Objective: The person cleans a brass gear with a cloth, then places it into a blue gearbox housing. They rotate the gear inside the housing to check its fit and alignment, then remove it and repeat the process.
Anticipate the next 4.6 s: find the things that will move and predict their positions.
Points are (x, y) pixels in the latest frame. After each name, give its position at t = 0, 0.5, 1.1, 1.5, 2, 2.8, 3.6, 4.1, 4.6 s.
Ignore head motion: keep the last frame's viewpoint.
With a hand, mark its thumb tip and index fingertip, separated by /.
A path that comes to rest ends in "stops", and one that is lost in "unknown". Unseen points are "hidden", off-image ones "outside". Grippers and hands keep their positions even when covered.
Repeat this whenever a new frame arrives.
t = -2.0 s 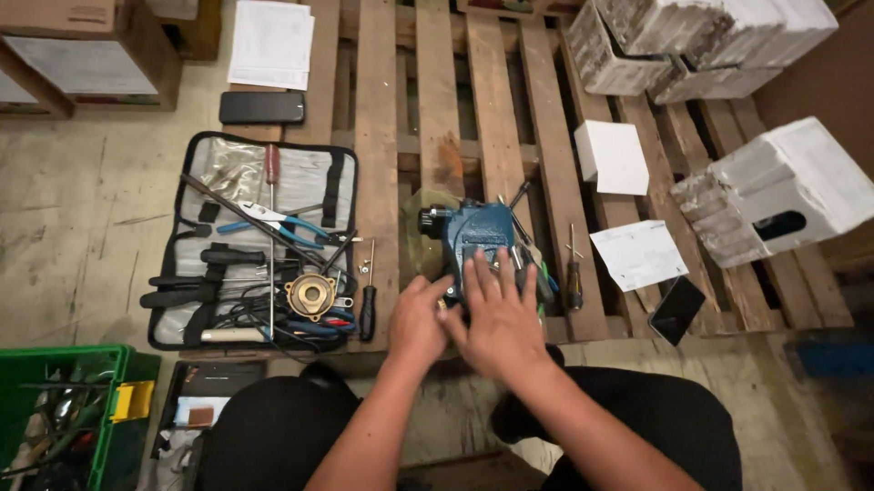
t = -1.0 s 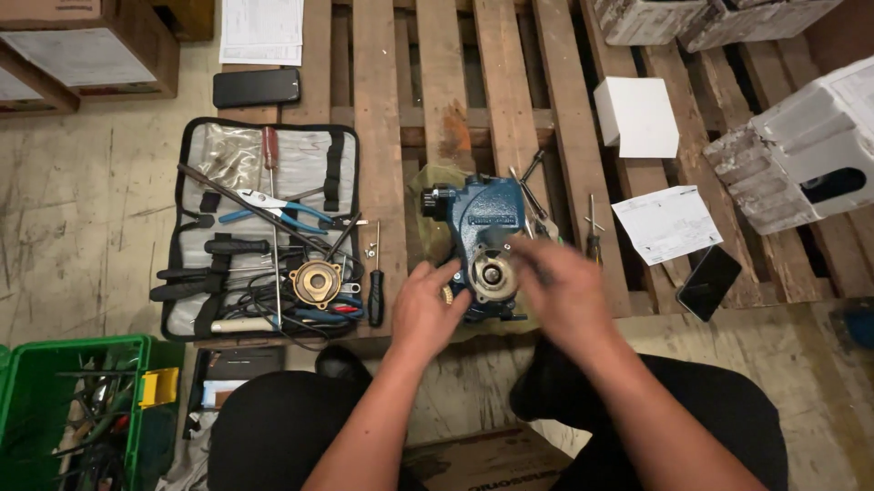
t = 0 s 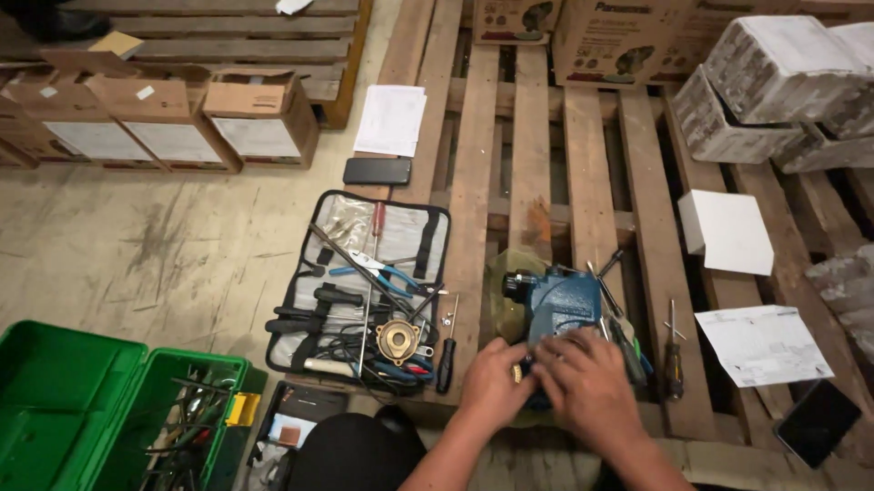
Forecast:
small grey-blue abrasive cloth: (541, 325) (530, 335) (542, 331) (561, 311) (566, 319) (584, 323) (589, 318) (553, 336) (560, 324)
right hand: (537, 373)/(535, 348) (531, 376)/(531, 362) (536, 365)/(532, 357) (558, 347)/(556, 337) (560, 342)/(568, 347) (579, 328)/(583, 321) (605, 319)/(616, 333) (559, 353)/(552, 341) (545, 352)/(543, 342)

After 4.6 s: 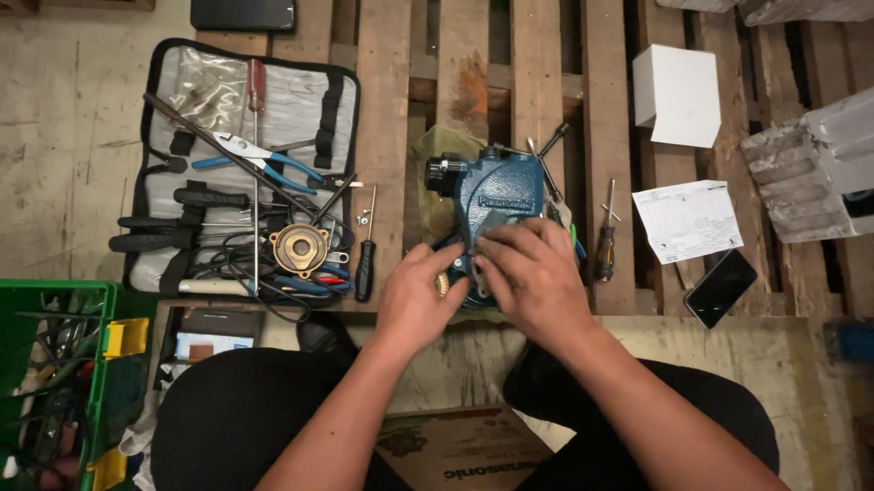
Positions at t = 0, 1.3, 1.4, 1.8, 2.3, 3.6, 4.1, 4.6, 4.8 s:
small grey-blue abrasive cloth: (494, 224) (464, 258) (462, 263) (457, 263) (459, 266) (485, 245) (459, 265) (456, 264) (464, 245)
left hand: (464, 283)/(462, 247) (454, 293)/(462, 258) (450, 299)/(459, 256) (449, 298)/(453, 256) (447, 291)/(454, 250) (466, 285)/(461, 251) (442, 284)/(461, 242) (452, 278)/(468, 240) (455, 273)/(468, 239)
right hand: (475, 258)/(474, 246) (438, 324)/(473, 242) (438, 328)/(468, 247) (425, 339)/(463, 250) (420, 347)/(462, 254) (448, 294)/(504, 226) (433, 324)/(472, 243) (468, 279)/(463, 242) (481, 257)/(472, 224)

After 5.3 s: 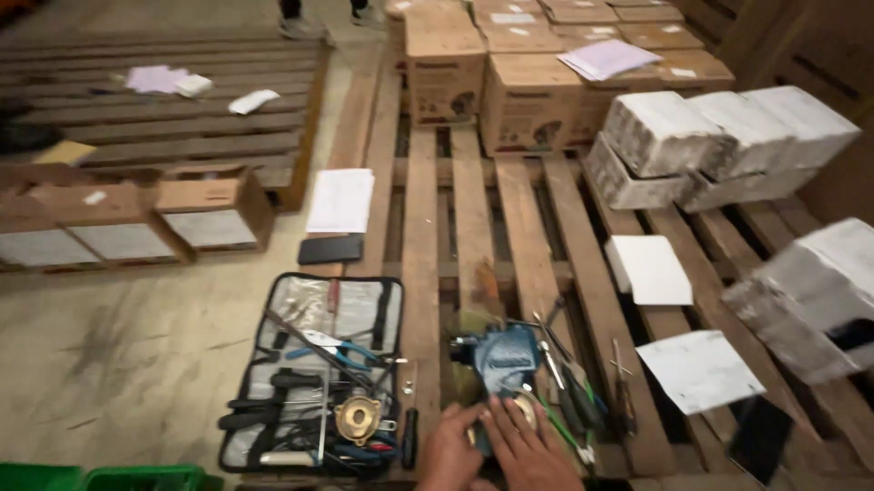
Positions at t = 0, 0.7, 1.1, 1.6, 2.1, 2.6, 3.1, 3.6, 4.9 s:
small grey-blue abrasive cloth: (483, 434) (486, 430) (488, 420) (491, 452) (511, 426) (539, 438) (495, 443) (486, 437) (485, 409)
left hand: (469, 438)/(490, 406) (476, 449)/(484, 408) (485, 449)/(492, 423) (482, 443)/(485, 411) (492, 442)/(488, 412) (495, 438)/(488, 408) (486, 447)/(490, 411) (490, 446)/(490, 412) (497, 445)/(486, 437)
right hand: (489, 466)/(484, 414) (476, 477)/(487, 405) (482, 462)/(488, 400) outside/(487, 430) (511, 469)/(498, 444) (534, 444)/(531, 430) (512, 459)/(503, 439) (501, 474)/(499, 431) (482, 464)/(495, 410)

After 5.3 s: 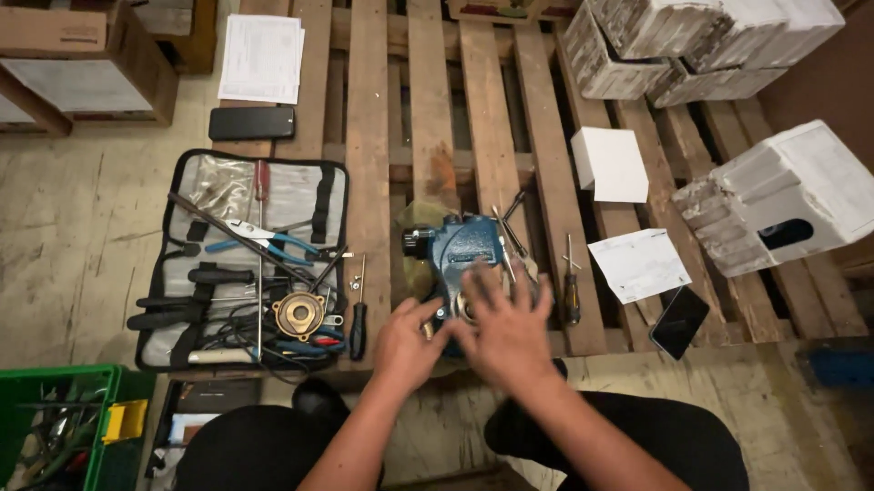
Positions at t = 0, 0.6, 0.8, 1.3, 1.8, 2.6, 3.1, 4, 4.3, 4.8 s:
small grey-blue abrasive cloth: (471, 280) (485, 281) (473, 286) (451, 290) (477, 284) (448, 324) (446, 325) (466, 293) (471, 284) (460, 286)
left hand: (449, 331)/(444, 306) (448, 327)/(441, 300) (449, 329)/(437, 302) (449, 333)/(444, 309) (451, 332)/(440, 306) (447, 349)/(444, 321) (452, 340)/(440, 328) (443, 339)/(443, 308) stops
right hand: (449, 326)/(466, 280) (451, 325)/(464, 274) (445, 329)/(452, 278) (438, 342)/(447, 293) (450, 328)/(467, 281) (435, 351)/(445, 298) (457, 347)/(460, 350) (444, 341)/(439, 312) (439, 342)/(440, 305) (440, 339)/(436, 314)

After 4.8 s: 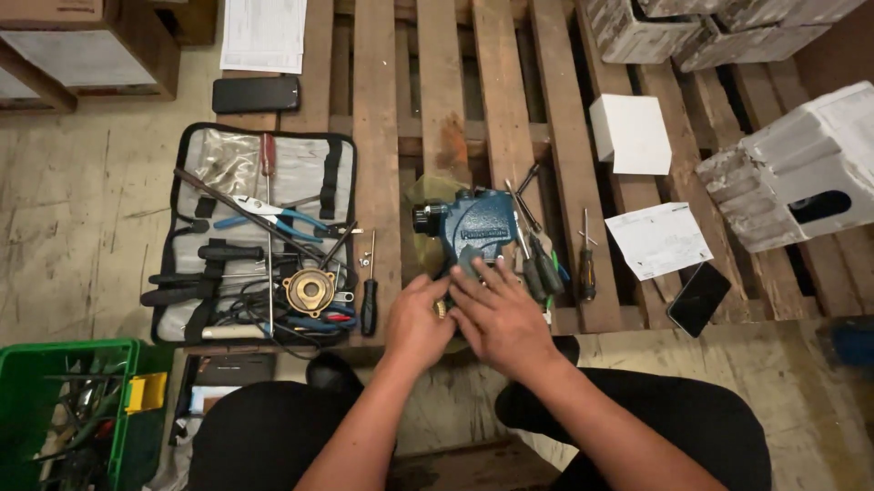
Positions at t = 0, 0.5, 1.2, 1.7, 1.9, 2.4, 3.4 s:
small grey-blue abrasive cloth: (471, 261) (463, 277) (510, 255) (484, 255) (460, 287) (510, 304) hidden
right hand: (451, 315)/(446, 289) (451, 303)/(473, 255) (506, 265)/(504, 246) (475, 280)/(469, 254) (461, 325)/(447, 305) (505, 335)/(496, 316) (512, 327)/(500, 298)

